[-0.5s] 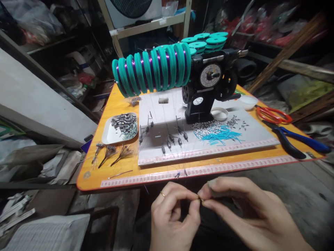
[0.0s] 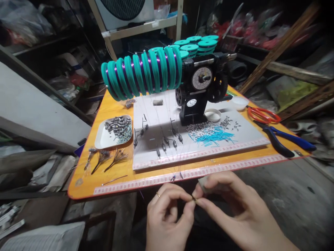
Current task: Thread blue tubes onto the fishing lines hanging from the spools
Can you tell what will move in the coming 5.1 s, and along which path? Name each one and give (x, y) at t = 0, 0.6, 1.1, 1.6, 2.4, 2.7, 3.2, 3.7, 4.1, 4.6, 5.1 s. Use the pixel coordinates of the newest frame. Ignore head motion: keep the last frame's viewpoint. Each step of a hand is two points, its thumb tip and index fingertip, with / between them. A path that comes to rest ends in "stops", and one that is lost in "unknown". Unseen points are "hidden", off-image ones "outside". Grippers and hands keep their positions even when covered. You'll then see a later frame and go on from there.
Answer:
thin blue tube: (194, 199) (183, 203) hidden hidden (183, 198) (185, 205) (187, 196) (192, 191) stops
left hand: (192, 201)/(192, 203) (191, 202)/(189, 203) (179, 182)/(181, 185) (178, 184)/(182, 182) (175, 191)/(177, 197) (178, 194)/(189, 192) (181, 193)/(182, 198) (187, 196)/(189, 200) (186, 196)/(189, 198) (183, 197)/(187, 202) (182, 198)/(187, 202)
right hand: (201, 199)/(205, 191) (200, 198)/(206, 191) (203, 133)/(200, 129) (186, 187)/(183, 187) (180, 200)/(178, 193) (184, 202)/(184, 204) (187, 191)/(188, 197) (190, 185)/(187, 192) (190, 185)/(189, 194) (189, 187)/(188, 195) (187, 188)/(187, 196)

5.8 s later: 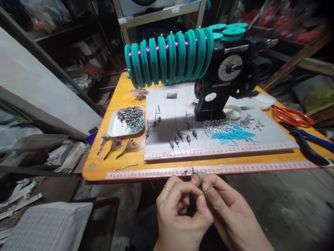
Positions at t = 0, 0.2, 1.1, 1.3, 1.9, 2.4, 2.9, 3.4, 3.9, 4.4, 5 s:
thin blue tube: (211, 187) (211, 186) (209, 187) (209, 187) (210, 188) (210, 193) (207, 195) (207, 191) (206, 186) (206, 182) hidden
left hand: (195, 193)/(201, 198) (195, 194)/(202, 199) (194, 196)/(200, 198) (194, 197)/(200, 199) (194, 194)/(199, 196) (199, 195)/(202, 198) (200, 198)/(207, 200) (200, 197)/(206, 205) (207, 196)/(217, 183) (201, 184)/(206, 183) (194, 177)/(195, 177)
right hand: (205, 186)/(205, 195) (205, 186)/(204, 194) (202, 186)/(201, 194) (201, 187)/(201, 195) (204, 186)/(203, 192) (206, 191)/(204, 195) (206, 191)/(207, 197) (206, 196)/(208, 200) (211, 190)/(206, 197) (218, 125)/(215, 124) (227, 135)/(220, 133)

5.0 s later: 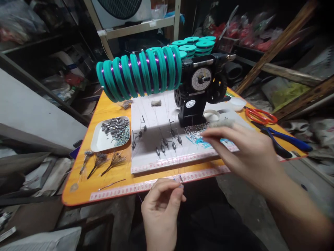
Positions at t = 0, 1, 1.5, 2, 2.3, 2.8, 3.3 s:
left hand: (180, 187)/(180, 187) (178, 200)/(178, 205) (179, 199)/(178, 205) (180, 201)/(180, 204) (178, 195)/(179, 200) (175, 191)/(184, 194) (188, 203)/(185, 191)
right hand: (205, 141)/(199, 140) (191, 201)/(184, 203) (196, 205)/(179, 203) (194, 202)/(186, 206) (204, 163)/(201, 161) (199, 158)/(191, 149) (194, 195)/(190, 195)

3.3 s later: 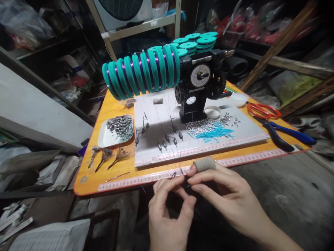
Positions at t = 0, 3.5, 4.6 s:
thin blue tube: hidden (194, 190) (198, 199)
left hand: (188, 192)/(185, 181) (185, 189)/(194, 194) (186, 197)/(196, 199)
right hand: (193, 185)/(189, 184) (230, 149)/(235, 159) (197, 204)/(205, 196)

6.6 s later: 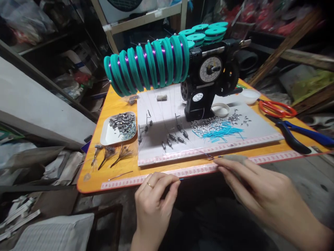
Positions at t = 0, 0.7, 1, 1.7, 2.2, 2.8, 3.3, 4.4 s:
thin blue tube: (182, 180) (185, 175) (186, 174) hidden hidden (184, 174) hidden (183, 183)
purple fishing line with sinker: (170, 145) (170, 145) (170, 145) (170, 145) (170, 145) (164, 154) stops
left hand: (173, 182)/(178, 183) (179, 175)/(182, 175) (178, 176)/(182, 174) (196, 172)/(200, 171) (193, 174)/(198, 171) (174, 176)/(182, 175) (172, 177)/(178, 176) (171, 181)/(178, 182)
right hand: (226, 173)/(216, 162) (203, 200)/(191, 179) (199, 195)/(190, 172) (232, 191)/(221, 167) (226, 194)/(219, 165) (226, 195)/(220, 165) (224, 196)/(218, 165) (194, 183)/(186, 176)

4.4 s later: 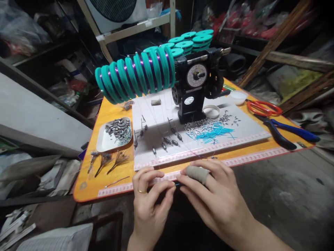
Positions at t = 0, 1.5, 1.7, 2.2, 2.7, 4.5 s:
thin blue tube: (177, 185) (170, 189) hidden hidden hidden hidden
purple fishing line with sinker: (156, 158) (159, 167) (157, 168) (160, 169) (163, 172) (158, 173)
left hand: (167, 184)/(172, 184) (164, 199)/(171, 193) (163, 201)/(173, 199) (169, 198)/(170, 185) (172, 195)/(175, 195) unknown
right hand: (187, 184)/(179, 177) (176, 187)/(163, 181) (171, 191)/(160, 191) (176, 190)/(165, 193) (179, 191)/(168, 194) (218, 119)/(219, 126)

